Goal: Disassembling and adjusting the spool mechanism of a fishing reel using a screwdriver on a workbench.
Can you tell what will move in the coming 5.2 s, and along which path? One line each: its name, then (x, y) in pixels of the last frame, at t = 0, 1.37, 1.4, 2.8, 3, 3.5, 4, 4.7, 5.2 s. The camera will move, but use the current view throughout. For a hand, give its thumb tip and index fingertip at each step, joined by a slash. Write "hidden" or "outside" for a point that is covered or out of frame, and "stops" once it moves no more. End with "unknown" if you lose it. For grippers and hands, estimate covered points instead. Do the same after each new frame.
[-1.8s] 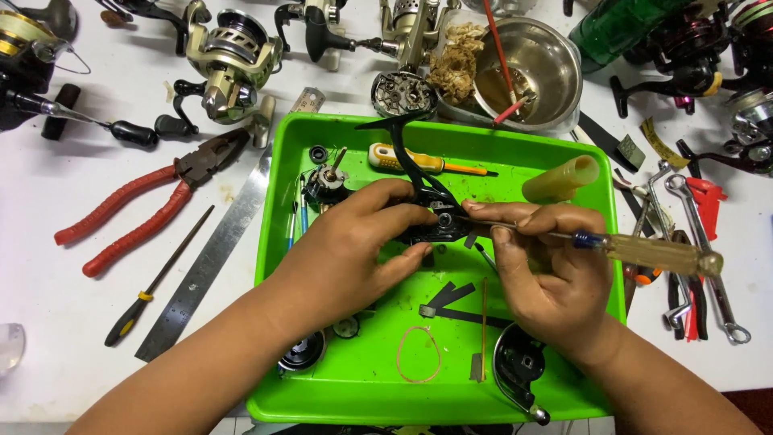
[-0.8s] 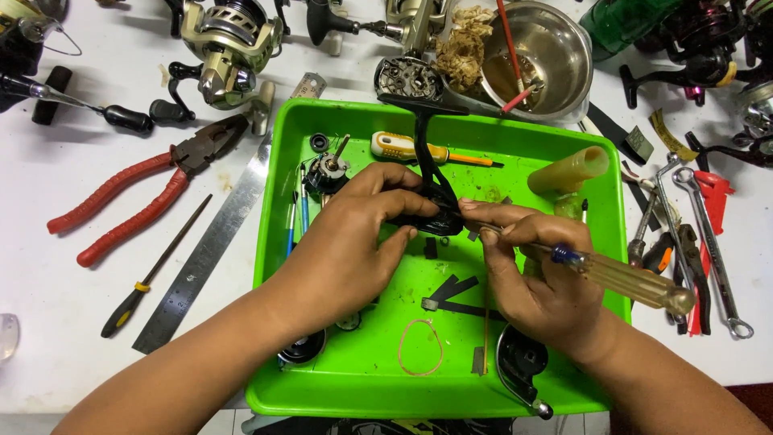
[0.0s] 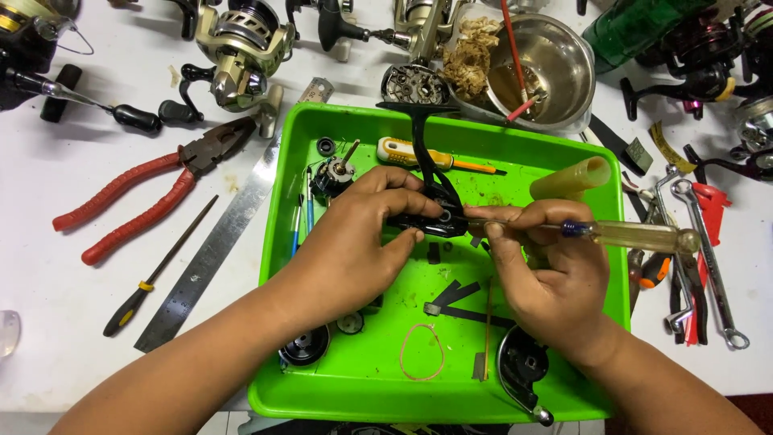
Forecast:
black reel housing with foot: (437, 205) (441, 202) (442, 202) (463, 248) (451, 247) (435, 241) (427, 246) stops
screwdriver with translucent amber handle: (580, 230) (583, 175) (585, 175) (564, 219) (541, 224) stops
small wire spring ring: hidden hidden hidden (505, 281) (505, 281) hidden hidden hidden (509, 195)
left hand: (417, 234)/(439, 213) (429, 239)/(455, 197) (429, 238)/(455, 194) (434, 278)/(461, 242) (425, 277)/(448, 236) (417, 273)/(432, 238) (347, 157)/(355, 137) (347, 206)/(342, 148) (343, 198)/(350, 158)
right hand: (492, 230)/(516, 230) (516, 203)/(536, 184) (517, 204)/(537, 184) (562, 259)/(557, 226) (557, 269)/(548, 239) (493, 282)/(498, 271) (491, 283)/(507, 280) (500, 288)/(499, 288) (517, 211)/(514, 198)

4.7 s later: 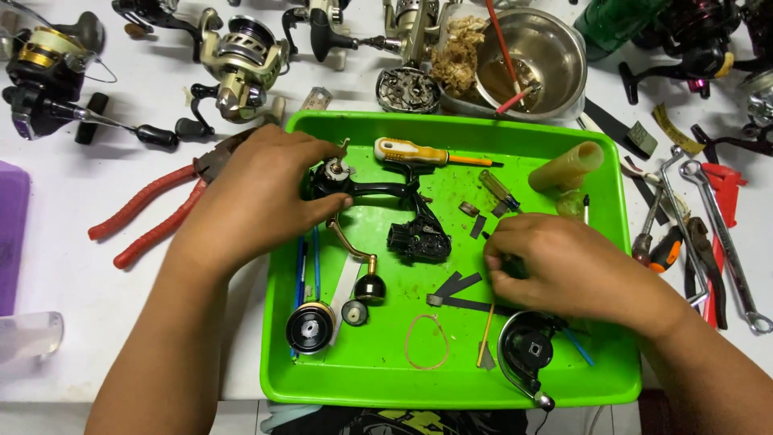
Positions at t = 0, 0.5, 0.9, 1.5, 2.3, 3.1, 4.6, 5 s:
black reel body with gold crank: (332, 184) (328, 178) (380, 198) (412, 226) (410, 239) (413, 255) (415, 254) (413, 245)
small wire spring ring: hidden (492, 183) (501, 185) (450, 204) (423, 232) hidden hidden hidden
left hand: (346, 205)/(340, 151) (337, 196)/(341, 159) (397, 218)/(405, 177) (428, 246)/(436, 212) (428, 262)/(436, 221) (431, 284)/(436, 248) (428, 283)/(440, 234) (428, 273)/(438, 227)
right hand: (499, 277)/(499, 278) (502, 199)/(500, 187) (519, 190)/(519, 158) (464, 209)/(451, 184) (431, 243)/(417, 221) (438, 246)/(421, 241) (439, 257)/(429, 232) (435, 255)/(430, 224)

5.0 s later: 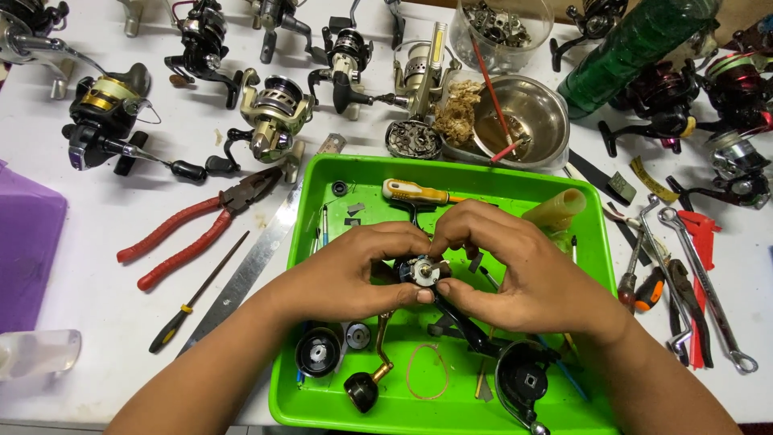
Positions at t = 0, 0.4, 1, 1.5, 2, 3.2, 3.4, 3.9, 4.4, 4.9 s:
black reel body with gold crank: (418, 274) (419, 277) (414, 276) (416, 268) (373, 212) (361, 202) (368, 208) (386, 235) (419, 272) (421, 273)
black rotor with wire bail: (524, 379) (524, 379) (524, 379) (524, 379) (524, 379) (523, 377) (529, 376) (601, 186) (492, 180) (460, 224)
left hand: (431, 300)/(440, 259) (429, 303)/(439, 263) (431, 298)/(434, 268) (426, 291)/(440, 244) (380, 211)/(384, 193) (355, 199)/(358, 178) (364, 205)/(364, 185) (380, 234)/(382, 212) (411, 265)/(416, 254) (410, 265)/(416, 247)
right hand: (438, 283)/(434, 255) (438, 282)/(436, 257) (436, 280)/(424, 265) (436, 273)/(424, 244) (600, 315)/(589, 253) outside/(531, 379) (530, 432)/(537, 376) (719, 152)/(660, 202) (554, 156)/(506, 163) (496, 254)/(474, 211)

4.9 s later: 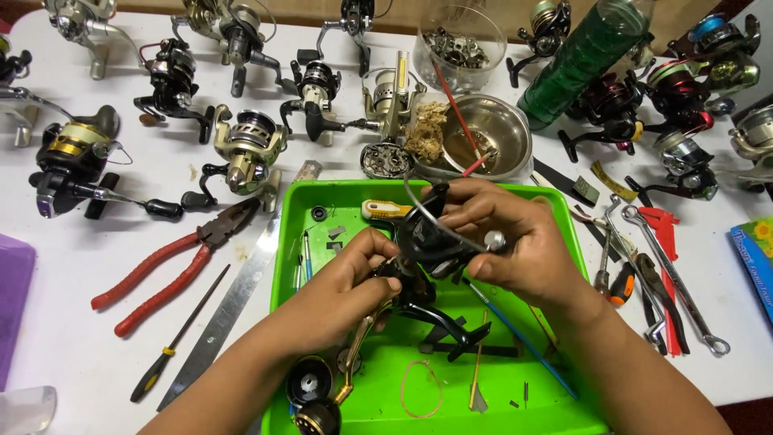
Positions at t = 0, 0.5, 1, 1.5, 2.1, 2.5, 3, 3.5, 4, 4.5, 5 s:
black reel body with gold crank: (405, 290) (402, 302) (393, 301) (403, 290) (400, 287) (399, 295) (404, 297) (389, 264) (347, 233) (343, 234) (319, 222)
black rotor with wire bail: (437, 239) (414, 260) (406, 269) (408, 258) (402, 261) (404, 266) (401, 266) (383, 243) (332, 208) (333, 206) (300, 191)
left hand: (394, 283)/(398, 264) (393, 288)/(401, 245) (397, 307)/(396, 222) (424, 351)/(407, 208) (431, 343)/(403, 243) (433, 356)/(412, 273) (420, 347)/(400, 262) (423, 321)/(375, 216) (393, 293)/(355, 189) (363, 277)/(344, 189) (333, 260)/(334, 179)
right hand: (472, 265)/(449, 225) (445, 319)/(430, 255) (431, 334)/(418, 263) (423, 316)/(431, 259) (429, 335)/(424, 260) (424, 326)/(431, 268) (414, 332)/(423, 269) (480, 287)/(511, 176) (518, 303)/(517, 271) (494, 292)/(491, 267) (466, 278)/(451, 257)

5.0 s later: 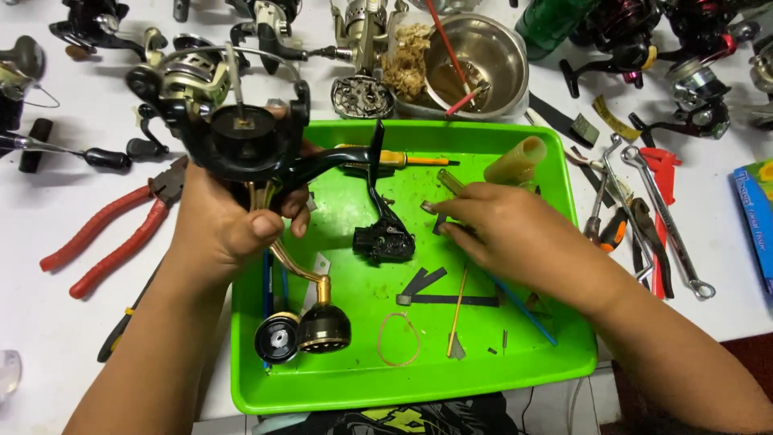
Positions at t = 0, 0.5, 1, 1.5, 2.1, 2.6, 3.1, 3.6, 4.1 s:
black reel body with gold crank: (266, 173) (284, 183) (338, 214) (345, 238) (348, 244) (350, 243) (357, 248) stops
black rotor with wire bail: (243, 135) (267, 147) (333, 183) (354, 203) (357, 215) (361, 216) (364, 221) (370, 229) (375, 231)
small metal nut: hidden hidden hidden (428, 162) (400, 177) (399, 188) hidden hidden hidden
left hand: (280, 217)/(287, 120) (300, 232)/(304, 139) (353, 261)/(341, 168) (362, 293)/(367, 168) (363, 303)/(371, 178) (366, 300)/(375, 189) (367, 309)/(370, 226) (372, 317)/(374, 231) (371, 319)/(377, 233)
right hand: (445, 230)/(430, 208) (418, 248)/(421, 243) (464, 196)/(465, 187) (439, 177)/(432, 145) (417, 192)/(404, 157) (405, 199)/(391, 167) (384, 232)/(383, 214) (389, 238)/(387, 221) (394, 239)/(389, 224)

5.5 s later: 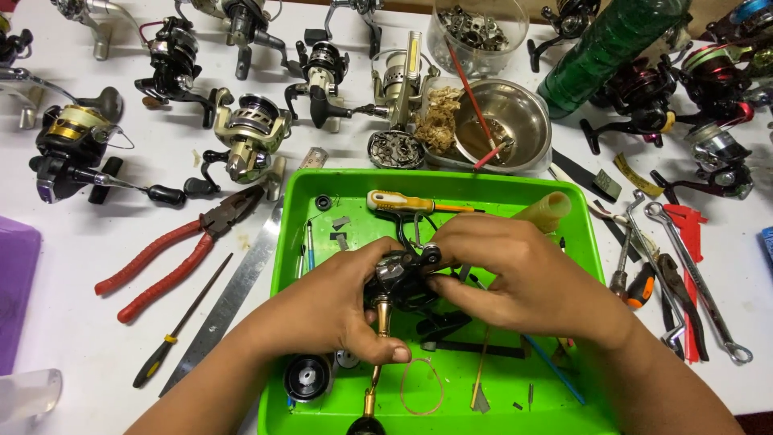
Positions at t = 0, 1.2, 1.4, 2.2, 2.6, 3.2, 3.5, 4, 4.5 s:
black reel body with gold crank: (391, 292) (382, 291) (368, 290) (359, 269) (350, 278) (322, 265) (314, 247) (277, 235) (254, 224)
black rotor with wire bail: (409, 273) (402, 273) (378, 272) (404, 253) (386, 261) (316, 226) (307, 217) (267, 207) (229, 198)
left hand: (405, 358)/(411, 273) (399, 362)/(400, 268) (389, 366)/(388, 266) (386, 367)/(379, 230) (390, 359)/(368, 212) (314, 327)/(345, 212) (312, 294)/(338, 207) (275, 278)/(305, 196) (234, 269)/(265, 186)
right hand: (429, 281)/(433, 270) (428, 283)/(440, 265) (424, 282)/(461, 276) (493, 244)/(518, 257) (467, 250)/(499, 252) (533, 99)/(515, 68) (442, 158)/(449, 138) (438, 123)/(445, 125) (441, 114)/(432, 116)

